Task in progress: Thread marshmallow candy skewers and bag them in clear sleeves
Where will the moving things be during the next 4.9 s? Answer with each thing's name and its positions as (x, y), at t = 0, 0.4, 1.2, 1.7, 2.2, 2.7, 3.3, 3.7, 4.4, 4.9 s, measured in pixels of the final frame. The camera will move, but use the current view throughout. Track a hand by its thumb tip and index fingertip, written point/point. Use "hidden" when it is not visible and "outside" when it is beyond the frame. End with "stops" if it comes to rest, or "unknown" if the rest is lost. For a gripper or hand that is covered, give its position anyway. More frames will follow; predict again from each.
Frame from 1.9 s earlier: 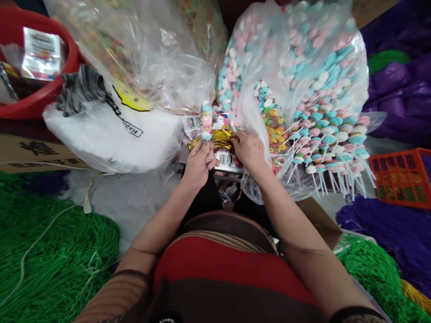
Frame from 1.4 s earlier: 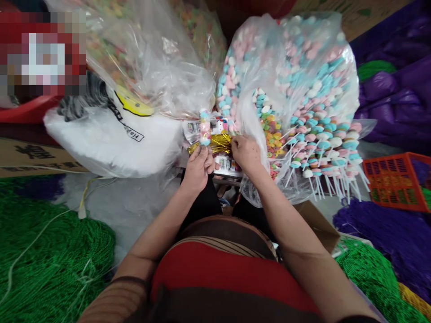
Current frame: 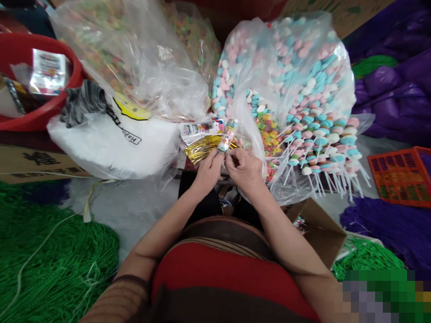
marshmallow skewer in clear sleeve: (228, 136) (235, 136) (247, 138) (252, 137) (236, 184) (235, 182) (278, 223) (331, 254) hidden hidden
gold twist tie: (226, 153) (230, 154) (240, 157) (240, 155) hidden hidden (265, 191) hidden hidden hidden
clear printed sleeve: hidden hidden hidden hidden hidden hidden hidden hidden (232, 163) (250, 167)
left hand: (224, 153)/(222, 161) (229, 146)/(226, 159) (243, 153)/(240, 165) (238, 159)/(236, 165) unknown
right hand: (227, 155)/(223, 160) (234, 156)/(229, 158) (242, 154)/(241, 163) (241, 154)/(238, 158) (243, 158)/(242, 161) (247, 167)/(243, 174) (278, 190)/(276, 192) (330, 217)/(328, 218) (274, 174)/(267, 169) (262, 165)/(263, 176)

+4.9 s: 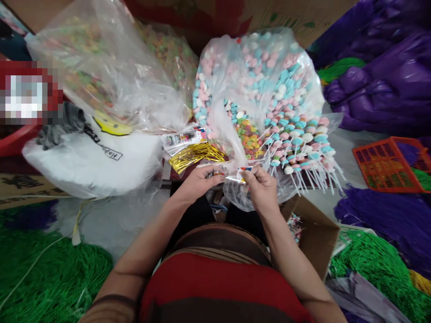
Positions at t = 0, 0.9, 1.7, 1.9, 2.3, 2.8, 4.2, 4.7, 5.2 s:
clear printed sleeve: (230, 173) (235, 178) (233, 171) (232, 170) (224, 170) (234, 173) (238, 176) (242, 184) (244, 185)
pink-topped marshmallow skewer: hidden hidden hidden hidden hidden (279, 176) (296, 168) (265, 153) (278, 155)
left hand: (229, 176)/(224, 177) (229, 177)/(222, 187) (220, 163)/(216, 179) (220, 163)/(220, 171) (213, 167)/(218, 169) (220, 173)/(226, 173) (228, 181)/(228, 179) (237, 186)/(236, 179) (240, 183)/(233, 187)
right hand: (242, 170)/(245, 180) (250, 177)/(249, 193) (316, 141)/(312, 139) (315, 143)/(317, 144) (340, 146)/(333, 147) (313, 184)/(311, 189) (310, 192)/(303, 195) (253, 184)/(255, 188) (256, 178)/(255, 192)

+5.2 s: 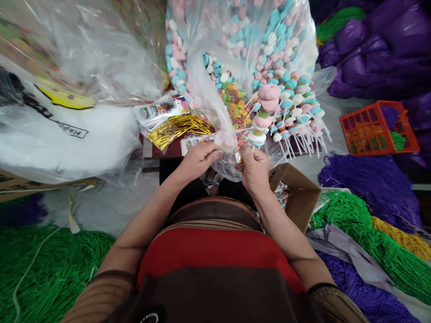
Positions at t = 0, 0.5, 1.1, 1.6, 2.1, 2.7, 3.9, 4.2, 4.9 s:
clear printed sleeve: (230, 154) (231, 149) (232, 154) (235, 165) (222, 146) (228, 154) (231, 124) (233, 133) (234, 133)
pink-topped marshmallow skewer: (264, 116) (265, 110) (254, 120) (224, 132) (256, 123) (256, 160) (237, 143) (243, 151) (241, 151)
left hand: (225, 152)/(220, 159) (217, 149)/(218, 148) (217, 149)/(220, 149) (224, 156)/(226, 158) (213, 142)/(211, 143) (219, 146)/(217, 147) (228, 114)/(242, 93) (271, 139)/(253, 143) (300, 97)/(257, 93)
right hand: (241, 144)/(242, 161) (248, 148)/(240, 150) (245, 153)/(238, 154) (228, 164)/(236, 167) (267, 150)/(256, 157) (285, 172)/(275, 172) (254, 164)/(248, 165) (254, 167)/(244, 172) (250, 173)/(239, 174)

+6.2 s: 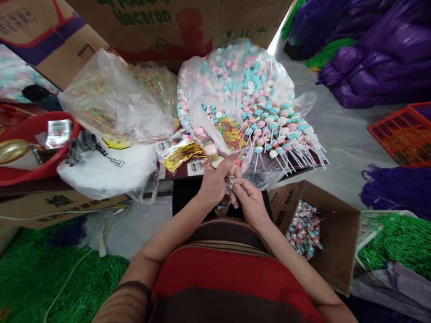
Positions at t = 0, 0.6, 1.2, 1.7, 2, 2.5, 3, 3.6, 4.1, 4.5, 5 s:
clear printed sleeve: (213, 154) (222, 139) (222, 142) (228, 150) (244, 165) (225, 154) (162, 138) (166, 140) (192, 141) (194, 136) (217, 147)
pink-topped marshmallow skewer: (215, 158) (224, 144) (223, 148) (228, 153) (243, 167) (224, 156) (163, 141) (166, 142) (192, 143) (194, 139) (216, 150)
gold twist tie: hidden hidden hidden hidden hidden hidden hidden hidden (195, 156) (196, 153) (204, 168)
left hand: (240, 154)/(230, 166) (236, 162)/(224, 172) (240, 154)/(234, 158) (236, 171)/(237, 184) (248, 181)/(244, 192) (220, 170)/(219, 180) (170, 148)/(173, 157) (172, 149)/(176, 157) (193, 156)/(189, 164) (191, 150)/(194, 162) (206, 162)/(200, 175)
right hand: (232, 182)/(227, 186) (234, 173)/(231, 182) (228, 179)/(228, 190) (249, 171)/(245, 169) (234, 165)/(238, 164) (214, 159)/(219, 153) (198, 155)/(194, 156) (198, 150)/(198, 155) (196, 156)/(194, 160) (195, 155)/(197, 159) (201, 166)/(203, 164)

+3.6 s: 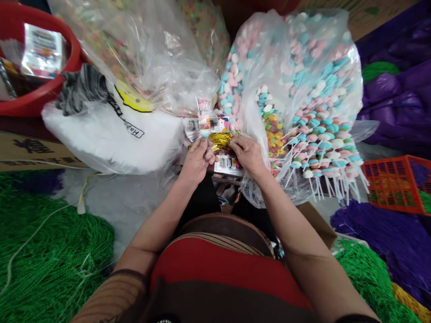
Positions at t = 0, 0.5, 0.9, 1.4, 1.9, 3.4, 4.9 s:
clear printed sleeve: (204, 118) (237, 132) (246, 128) (278, 156) (260, 133) (272, 200) hidden
pink-topped marshmallow skewer: (204, 121) (235, 134) (244, 132) (275, 158) (258, 136) (272, 200) hidden
gold twist tie: hidden (233, 150) (240, 150) (249, 173) (245, 153) (268, 170) hidden
left hand: (208, 133)/(210, 144) (229, 149)/(223, 158) (234, 143)/(233, 159) (254, 167)/(245, 181) (247, 149)/(238, 163) (257, 194)/(260, 203) (236, 153)/(233, 152)
right hand: (231, 142)/(227, 146) (234, 151)/(229, 155) (241, 153)/(238, 157) (250, 172)/(244, 165) (248, 155)/(246, 158) (274, 172)/(265, 174) (297, 198)/(292, 196)

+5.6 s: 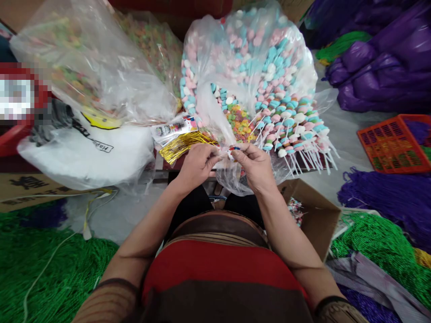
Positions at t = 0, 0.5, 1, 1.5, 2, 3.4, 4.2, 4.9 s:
clear printed sleeve: (226, 154) (229, 161) (233, 163) (227, 155) (222, 150) (228, 160) (212, 157) (234, 167)
pink and blue marshmallow skewer: hidden hidden hidden hidden (303, 114) (278, 123) (256, 158) (239, 131)
left hand: (219, 157)/(217, 155) (223, 165)/(214, 172) (230, 163)/(222, 169) (218, 147)/(213, 160) (211, 145)/(211, 154) (223, 159)/(222, 159) (197, 153)/(203, 158) (225, 166)/(222, 166)
right hand: (229, 151)/(228, 146) (232, 158)/(234, 168) (240, 156)/(247, 174) (298, 127)/(297, 122) (303, 125)/(299, 130) (234, 151)/(242, 160) (275, 169)/(274, 181) (243, 160)/(244, 168)

